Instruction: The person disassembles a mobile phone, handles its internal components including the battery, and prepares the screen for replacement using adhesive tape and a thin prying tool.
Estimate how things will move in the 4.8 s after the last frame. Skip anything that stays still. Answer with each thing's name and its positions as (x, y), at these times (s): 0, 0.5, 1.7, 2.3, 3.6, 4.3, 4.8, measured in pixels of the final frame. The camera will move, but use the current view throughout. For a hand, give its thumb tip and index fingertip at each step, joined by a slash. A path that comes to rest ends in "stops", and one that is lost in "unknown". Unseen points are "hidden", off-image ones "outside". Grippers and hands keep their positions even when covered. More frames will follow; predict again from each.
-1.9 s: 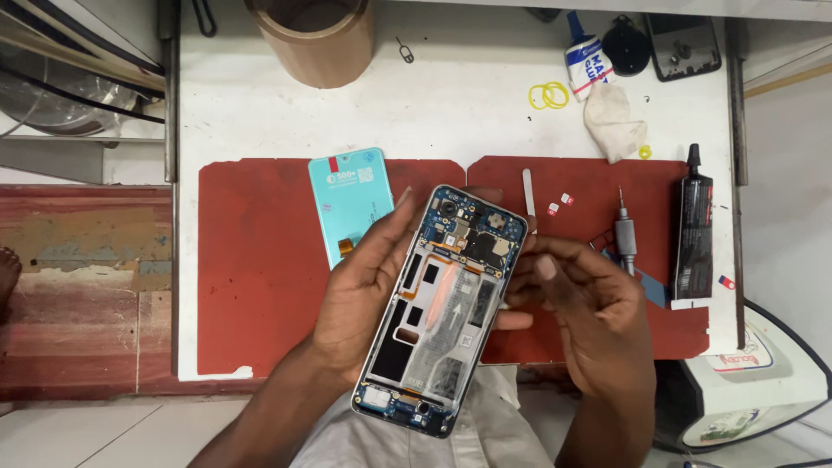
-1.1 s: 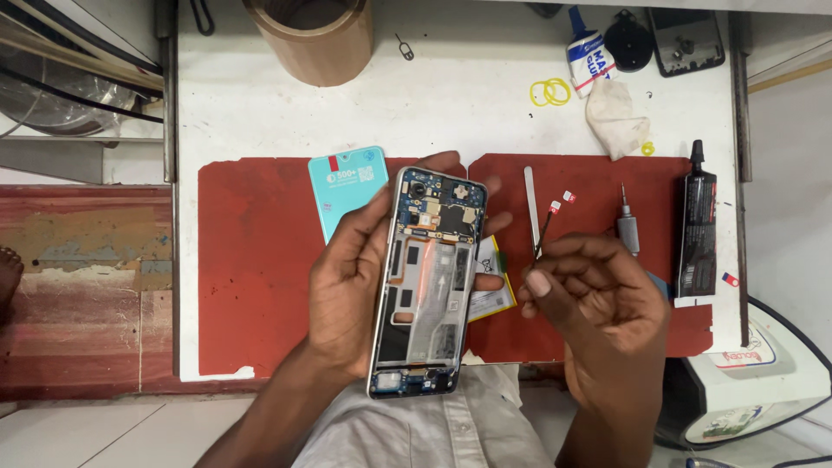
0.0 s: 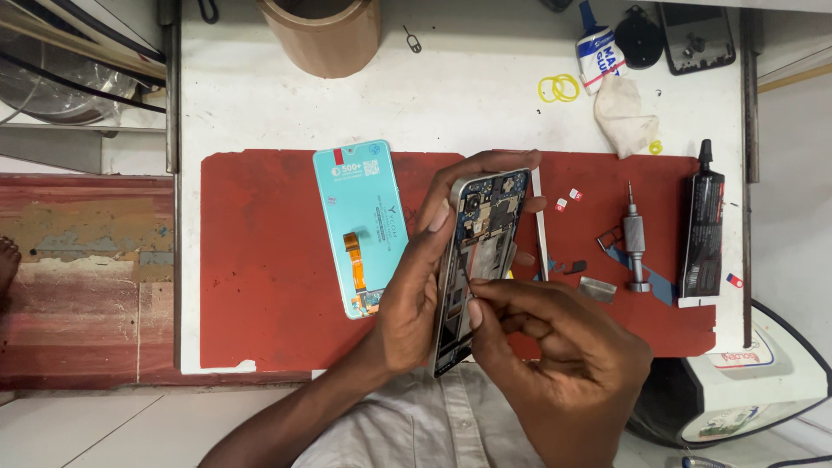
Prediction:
opened phone chassis: (478, 266) (483, 264) (467, 294) (458, 278) (468, 307) (465, 302) (465, 299)
left hand: (439, 209)/(500, 165) (442, 207)/(504, 157) (511, 242)/(511, 243) (521, 260)/(529, 248) (414, 179)/(501, 167) (414, 180)/(497, 164) (408, 178)/(487, 150)
right hand: (478, 307)/(493, 275) (462, 313)/(484, 267) (525, 263)/(542, 260) (521, 270)/(573, 212) (467, 278)/(485, 235) (443, 282)/(463, 229) (448, 279)/(459, 253)

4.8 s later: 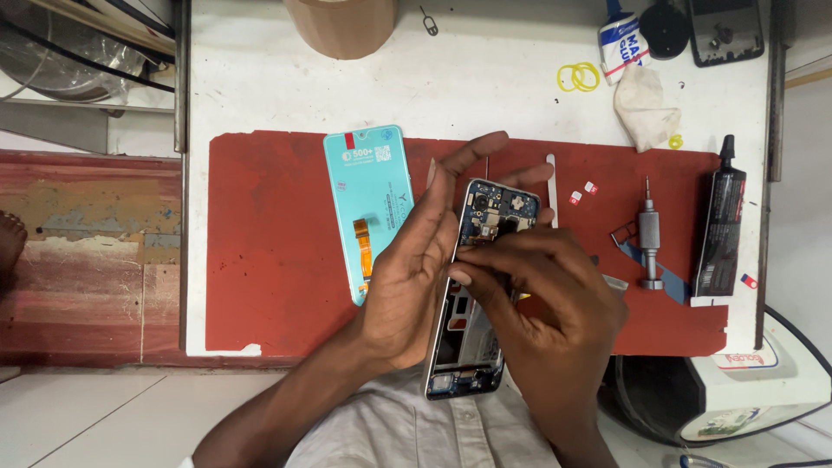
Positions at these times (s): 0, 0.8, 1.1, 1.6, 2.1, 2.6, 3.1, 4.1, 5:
opened phone chassis: (478, 292) (499, 293) (505, 305) (553, 284) (553, 285) (548, 287) stops
left hand: (425, 165)/(507, 139) (416, 177)/(519, 142) (402, 187)/(477, 135) (475, 220)/(498, 206) (489, 237)/(497, 209) (485, 239)/(494, 212) (486, 239)/(496, 214) (491, 244)/(491, 234) (490, 250)/(487, 237)
right hand: (461, 272)/(474, 245) (455, 276)/(530, 166) (462, 288)/(519, 186) (497, 253)/(590, 176) (497, 253)/(592, 178) (497, 258)/(586, 180) (500, 254)/(586, 179) (502, 251)/(584, 198) (498, 255)/(580, 190)

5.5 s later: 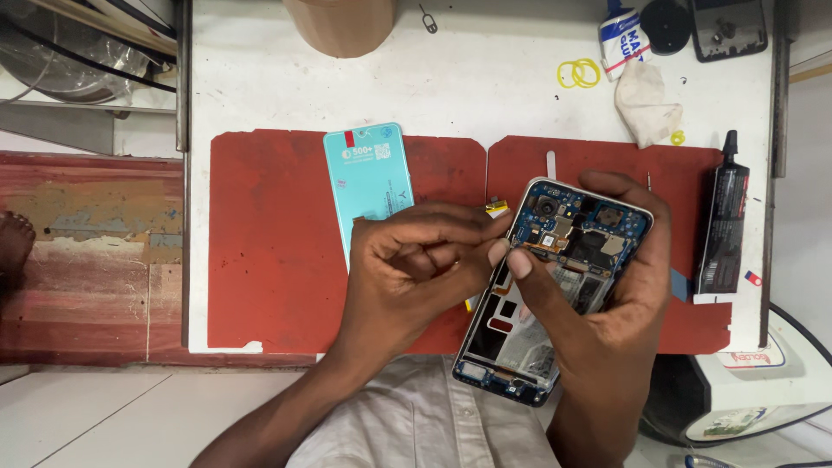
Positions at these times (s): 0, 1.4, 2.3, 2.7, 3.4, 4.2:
left hand: (484, 258)/(494, 235) (498, 271)/(502, 252) (500, 277)/(505, 247) (499, 284)/(499, 262) (499, 276)/(511, 255) (498, 282)/(499, 266)
right hand: (510, 249)/(588, 184) (516, 254)/(594, 192) (521, 249)/(601, 188) (521, 249)/(598, 193) (540, 240)/(620, 195) (525, 242)/(607, 200)

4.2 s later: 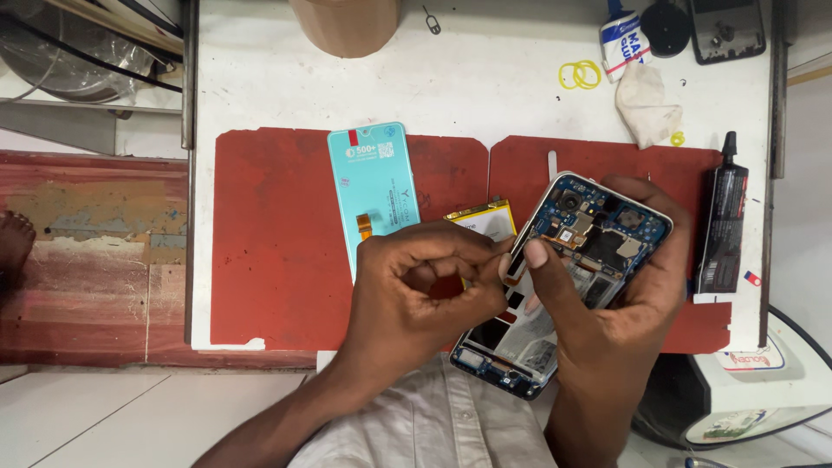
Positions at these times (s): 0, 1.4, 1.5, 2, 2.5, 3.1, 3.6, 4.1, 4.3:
opened phone chassis: (562, 286) (564, 283) (562, 285) (569, 281) (565, 281) (567, 285) (568, 266) (557, 274) (557, 277)
left hand: (500, 280)/(501, 265) (497, 304)/(502, 274) (494, 303)/(501, 278) (488, 289)/(507, 275) (492, 301)/(504, 277) (495, 312)/(501, 281) (501, 290)/(507, 244) (499, 278)/(512, 268) (500, 282)/(510, 276)
right hand: (526, 240)/(608, 199) (528, 239)/(612, 188) (528, 239)/(614, 187) (538, 228)/(617, 185) (534, 232)/(618, 182) (540, 236)/(623, 189) (531, 253)/(651, 162) (536, 264)/(630, 162) (535, 266)/(631, 163)

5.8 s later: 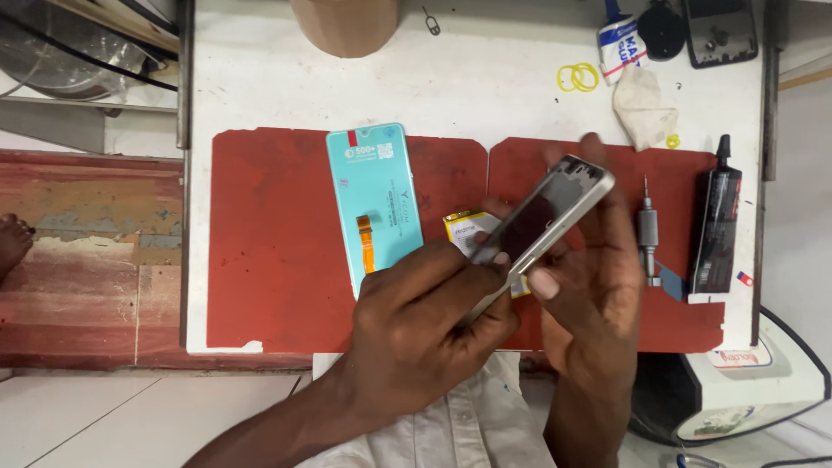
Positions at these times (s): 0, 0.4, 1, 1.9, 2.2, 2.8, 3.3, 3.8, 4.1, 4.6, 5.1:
opened phone chassis: (515, 247) (520, 247) (521, 247) (524, 249) (520, 246) (555, 235) (557, 242) (556, 248) (552, 254) stops
left hand: (500, 284)/(499, 271) (515, 302)/(507, 300) (520, 304)/(510, 305) (517, 316)/(509, 315) (518, 297)/(506, 298) (481, 224)/(495, 192) (486, 234)/(487, 228) (488, 237)/(489, 216) (491, 216)/(507, 190) (493, 216)/(510, 188) (487, 223)/(503, 195)
right hand: (536, 274)/(591, 154) (545, 289)/(586, 152) (537, 279)/(583, 158) (544, 283)/(583, 163) (534, 274)/(580, 158) (568, 242)/(624, 173) (564, 252)/(625, 179) (561, 259)/(622, 178) (560, 263)/(618, 185) (557, 262)/(620, 178) (553, 261)/(625, 179)

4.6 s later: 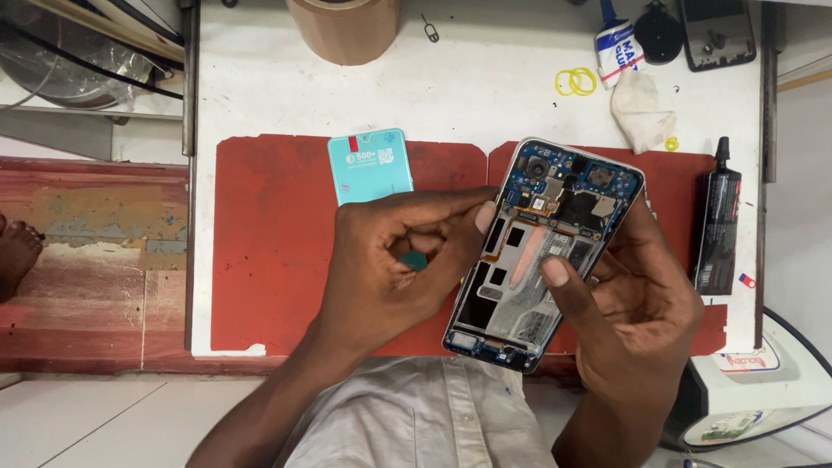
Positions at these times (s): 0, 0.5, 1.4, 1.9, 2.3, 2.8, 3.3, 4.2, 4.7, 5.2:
opened phone chassis: (543, 255) (543, 254) (542, 254) (537, 253) (460, 266) (397, 240) (412, 246) (426, 224) (368, 181) (317, 195)
left hand: (486, 217)/(503, 190) (481, 224)/(496, 197) (482, 217)/(496, 206) (485, 213)/(504, 198) (426, 199)/(453, 137) (319, 154)/(387, 78) (332, 159)/(418, 98) (448, 205)/(409, 86) (404, 187)/(394, 114) (187, 126)/(270, 34)
right hand: (551, 262)/(611, 180) (547, 261)/(615, 180) (543, 267)/(613, 186) (552, 256)/(614, 176) (585, 236)/(580, 199) (548, 220)/(564, 195) (490, 273)/(519, 198) (481, 262)/(486, 198) (565, 222)/(572, 193) (462, 283)/(532, 216)

